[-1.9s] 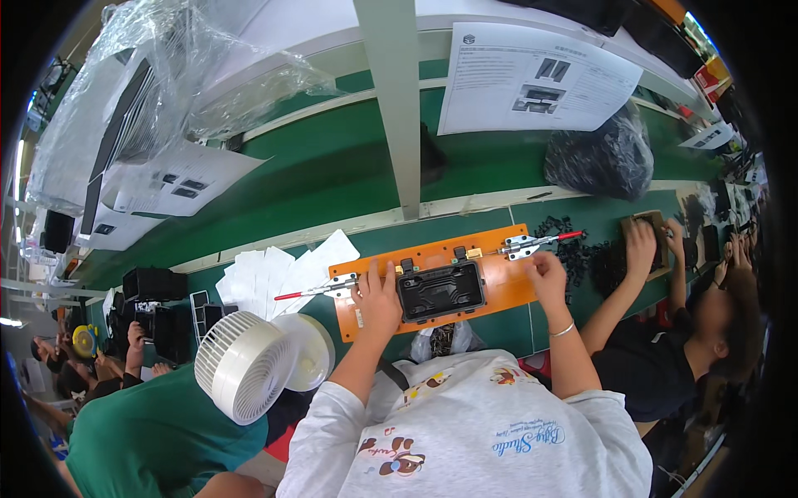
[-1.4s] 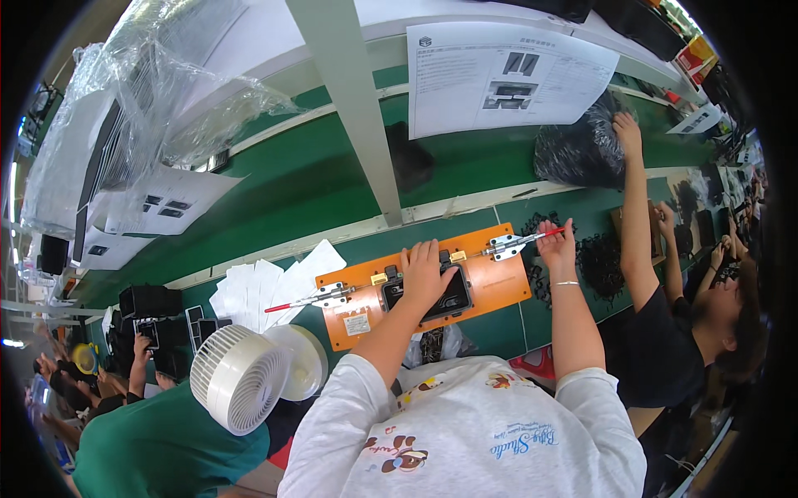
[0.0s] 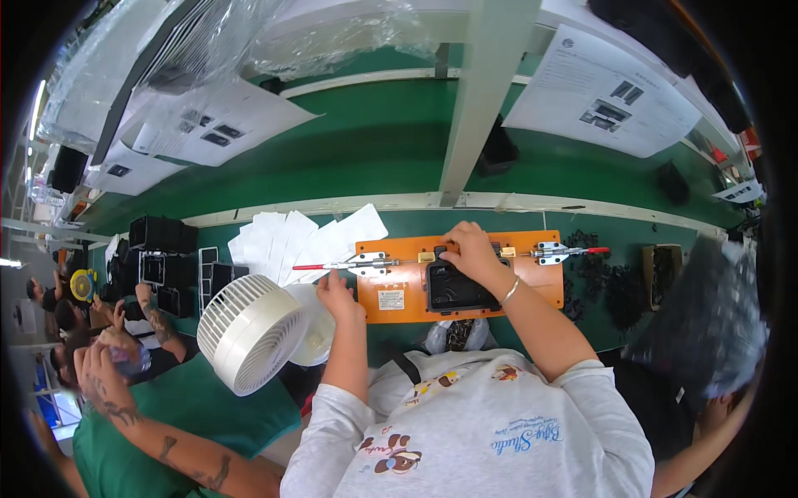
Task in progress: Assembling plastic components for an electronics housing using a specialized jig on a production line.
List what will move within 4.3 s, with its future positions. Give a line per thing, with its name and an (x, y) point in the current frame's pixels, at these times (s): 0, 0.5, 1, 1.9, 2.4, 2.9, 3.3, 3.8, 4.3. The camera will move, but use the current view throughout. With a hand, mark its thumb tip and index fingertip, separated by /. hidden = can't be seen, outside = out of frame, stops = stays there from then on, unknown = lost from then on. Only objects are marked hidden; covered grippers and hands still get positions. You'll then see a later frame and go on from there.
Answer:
red-handled toggle clamp lever: (308, 266) (308, 266) (308, 266) (317, 263) (354, 256) (366, 256) (372, 257) (373, 258) (318, 266)
left hand: (333, 268)/(327, 274) (448, 293)/(415, 274) (428, 289)/(402, 274) (281, 252)/(300, 249) (356, 249)/(365, 264) (375, 245)/(377, 264) (386, 246)/(387, 262) (392, 246)/(391, 262) (309, 262)/(319, 265)

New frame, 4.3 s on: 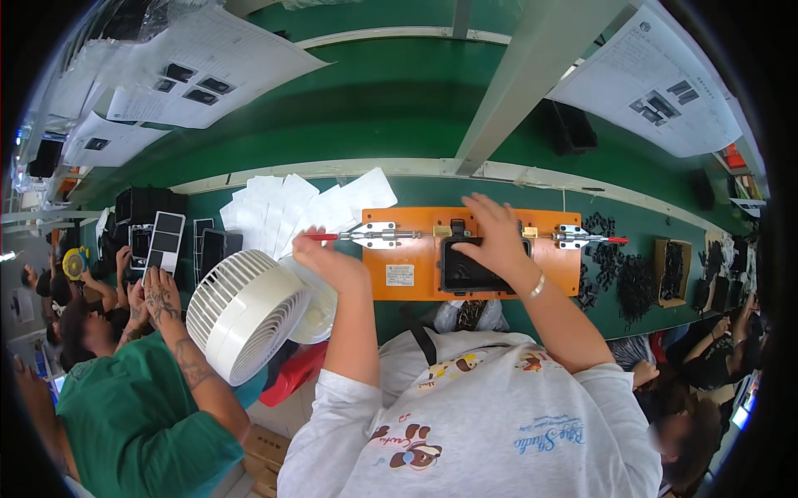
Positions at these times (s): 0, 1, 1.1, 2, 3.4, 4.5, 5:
black plastic housing: (481, 265) (579, 332) (582, 333) (552, 141) (658, 244) stops
black plastic housing: (570, 128) (570, 128) (570, 128) (570, 128) (500, 318) (423, 310) (122, 344)
left hand: (311, 232)/(322, 235) (480, 308)/(463, 332) (480, 308)/(462, 333) (453, 279)/(442, 259) (473, 296)/(480, 269) (332, 321)/(364, 271) (158, 369)/(152, 319)
right hand: (468, 245)/(473, 209) (564, 263)/(580, 254) (565, 265)/(581, 255) (566, 153)/(568, 146) (547, 314)/(545, 311) (522, 315)/(556, 285) (510, 280)/(524, 254)

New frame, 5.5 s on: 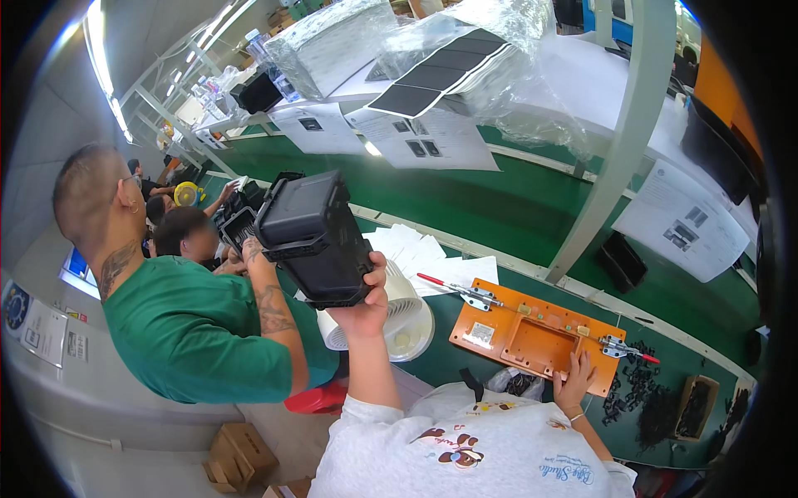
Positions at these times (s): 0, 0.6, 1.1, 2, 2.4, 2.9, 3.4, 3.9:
black plastic housing: (317, 239) (315, 245) (308, 250) (307, 249) (344, 234) (389, 240) (370, 232) (346, 206)
left hand: (316, 278)/(358, 243) (287, 283)/(312, 253) (289, 285)/(325, 252) (292, 284)/(323, 254) (298, 270)/(330, 242) (353, 263)/(390, 242) (354, 261)/(398, 228) (328, 362)/(359, 370)

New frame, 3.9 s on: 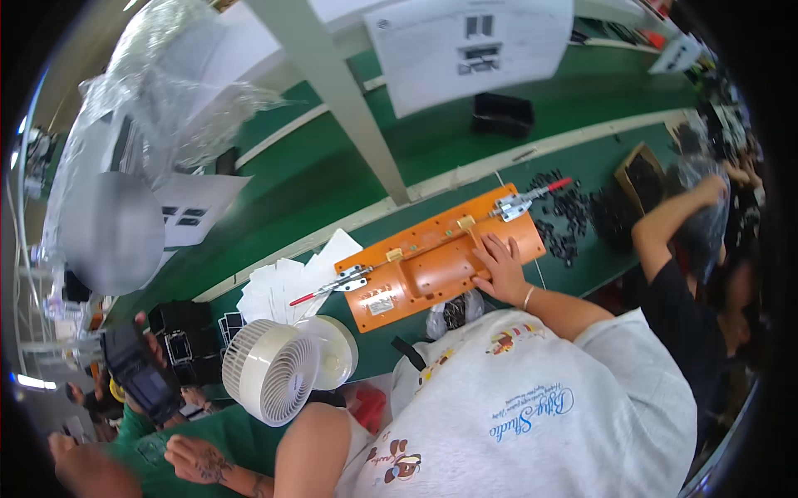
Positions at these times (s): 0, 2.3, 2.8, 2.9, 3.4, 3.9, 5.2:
right hand: (475, 280)/(478, 251) (476, 279)/(479, 250) (472, 280)/(476, 251) (471, 280)/(474, 251) (470, 281)/(473, 252) (474, 282)/(476, 253) (541, 195)/(555, 174)

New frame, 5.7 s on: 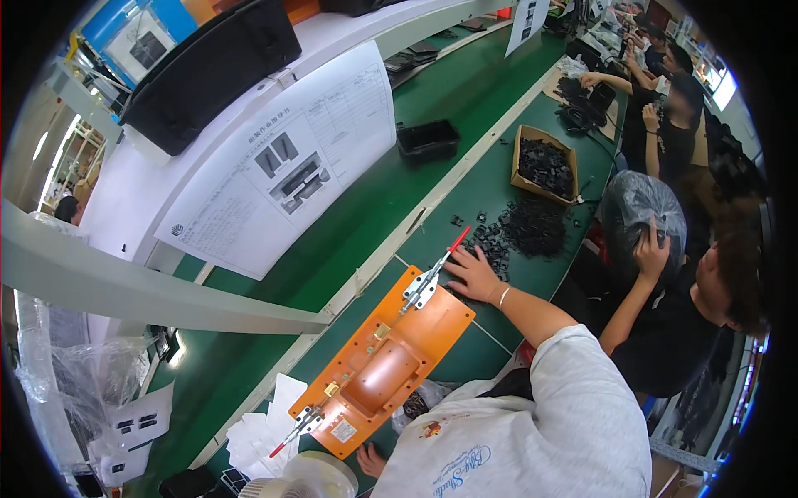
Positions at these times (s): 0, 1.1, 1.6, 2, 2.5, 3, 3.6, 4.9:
black plastic housing: hidden hidden hidden (202, 470) (202, 470) (331, 407) (382, 384) (380, 379)
pile of small black clips: (486, 253) (472, 272) (479, 274) (488, 263) (479, 282) stops
right hand: (451, 286)/(443, 267) (457, 251)/(465, 226) (462, 272)/(459, 250) (454, 285)/(450, 267) (469, 275)/(468, 267) (320, 389)/(315, 371) (406, 347)/(419, 344) (431, 405)/(431, 403)

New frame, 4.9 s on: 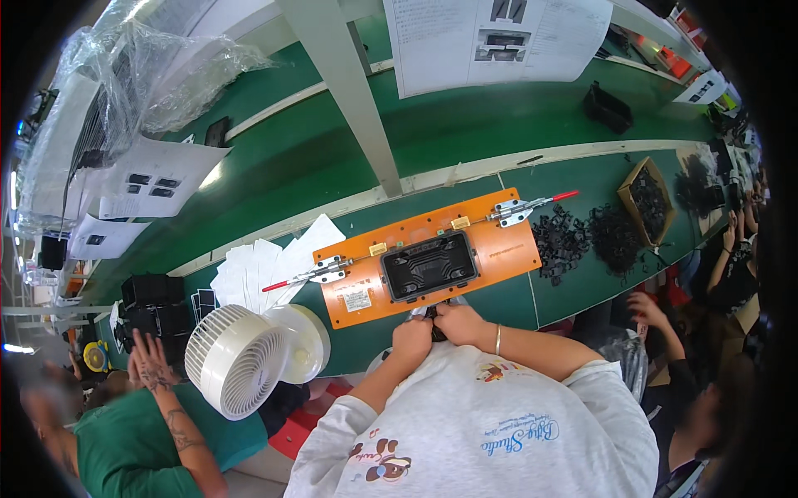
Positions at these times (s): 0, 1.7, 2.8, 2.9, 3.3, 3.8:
small black plastic clip: hidden hidden (564, 256) (565, 258) (462, 287) (452, 288)
left hand: (428, 329)/(424, 331) (375, 284)/(370, 263) (377, 312)/(370, 295) (378, 309)/(371, 294) (461, 306)/(461, 285) (449, 296)/(447, 287)
right hand: (442, 327)/(443, 325) (550, 247)/(563, 235) (562, 251)/(564, 254) (568, 252)/(568, 255) (469, 286)/(469, 284) (462, 284)/(454, 279)

